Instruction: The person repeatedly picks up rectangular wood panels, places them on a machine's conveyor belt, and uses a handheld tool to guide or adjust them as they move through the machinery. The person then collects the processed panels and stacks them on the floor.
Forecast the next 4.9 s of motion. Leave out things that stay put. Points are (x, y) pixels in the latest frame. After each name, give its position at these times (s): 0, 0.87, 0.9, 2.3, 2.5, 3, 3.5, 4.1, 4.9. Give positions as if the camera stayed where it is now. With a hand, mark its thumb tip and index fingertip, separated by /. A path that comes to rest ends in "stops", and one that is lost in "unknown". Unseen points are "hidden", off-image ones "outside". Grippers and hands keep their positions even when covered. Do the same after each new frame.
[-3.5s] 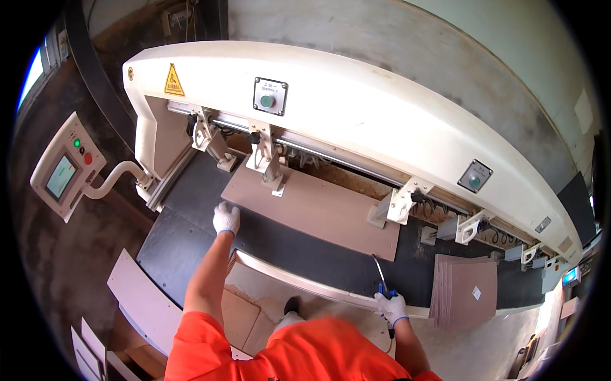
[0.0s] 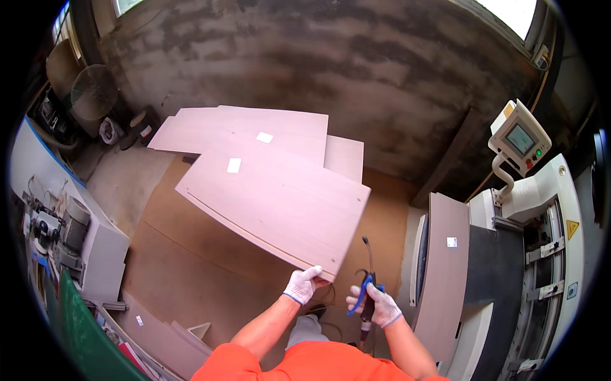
blue air blow gun: (368, 293) (484, 331) (488, 328) (491, 308) (494, 312) (530, 320) (550, 311) (469, 353) (499, 342)
wide grooved pink wood panel: (277, 202) (449, 285) (455, 285) (495, 273) stops
bundle of long pink wood panels: (444, 276) (444, 276) (444, 276) (444, 276) (444, 276) (444, 276) (447, 285) (438, 277) (429, 309)
left hand: (309, 259)/(310, 255) (370, 266)/(372, 251) (380, 273)/(383, 258) (458, 324)/(455, 310) (453, 325)/(450, 312) (467, 324)/(465, 312) (446, 340)/(447, 326) (397, 348)/(411, 327) (411, 353)/(401, 351)
right hand: (371, 284)/(362, 286) (476, 323)/(472, 323) (480, 321)/(477, 322) (481, 299)/(476, 304) (485, 303)/(480, 308) (526, 313)/(521, 315) (546, 305)/(541, 310) (456, 349)/(455, 351) (440, 327)/(440, 318)

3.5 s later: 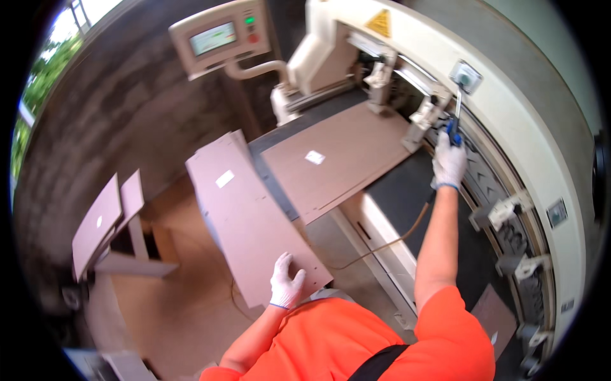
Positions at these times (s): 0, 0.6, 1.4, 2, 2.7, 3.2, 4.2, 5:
blue air blow gun: (453, 135) (367, 243) (323, 286) stops
bundle of long pink wood panels: (250, 221) (242, 219) (255, 253) (165, 287) (124, 277) (100, 242) (89, 236) (89, 236)
long pink wood panel: outside outside outside outside outside outside outside (105, 332)
left hand: (302, 272)/(289, 257) (267, 303)/(255, 279) (268, 305)/(275, 304) (186, 332)/(196, 325) (136, 314)/(144, 307) (105, 255)/(111, 253) outside (141, 372)/(139, 362)
right hand: (438, 134)/(440, 143) (336, 271)/(343, 272) (290, 260)/(290, 249) (187, 300)/(183, 287) (123, 277)/(123, 272) (94, 223)/(98, 214) (177, 372)/(179, 368) (104, 327)/(107, 326)

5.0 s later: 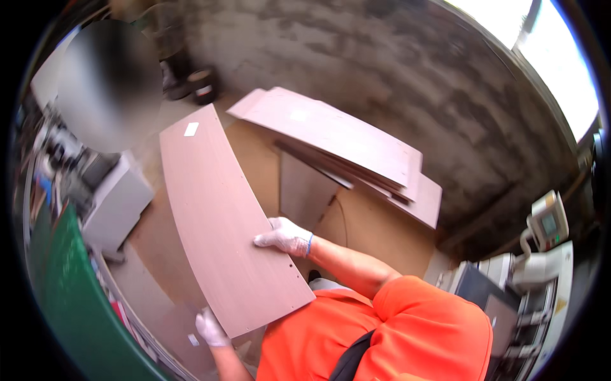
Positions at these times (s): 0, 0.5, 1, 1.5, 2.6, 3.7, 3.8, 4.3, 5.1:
blue air blow gun: (364, 365) (364, 365) (364, 365) (364, 365) (357, 363) (475, 365) (480, 357) (482, 354) (482, 352)
wide grooved pink wood panel: (501, 322) (501, 322) (501, 322) (501, 322) hidden (498, 334) stops
long pink wood panel: (224, 224) (336, 180) (390, 161) (390, 161) hidden hidden hidden hidden hidden
left hand: (204, 310)/(213, 293) (324, 226)/(325, 219) (374, 201)/(376, 211) (379, 297)/(375, 298) (369, 353)/(372, 355) (477, 317)/(483, 300) (475, 319)/(482, 301) (479, 310)/(484, 293) (477, 307)/(483, 291)
right hand: (255, 242)/(251, 235) (407, 196)/(383, 198) (420, 219)/(417, 218) (347, 357)/(344, 355) (334, 367)/(316, 378) (473, 364)/(465, 366) (479, 356)/(471, 359) (481, 351)/(475, 354) (481, 350)/(474, 353)

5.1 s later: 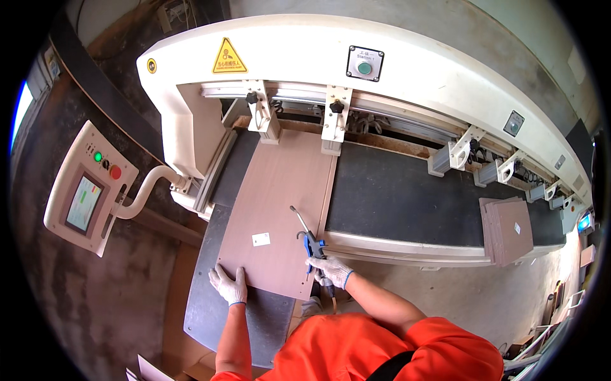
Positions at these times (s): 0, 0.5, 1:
blue air blow gun: (313, 249) (314, 248) (375, 155)
right hand: (309, 260)/(312, 269) (310, 259)/(313, 268) (362, 175)/(370, 168)

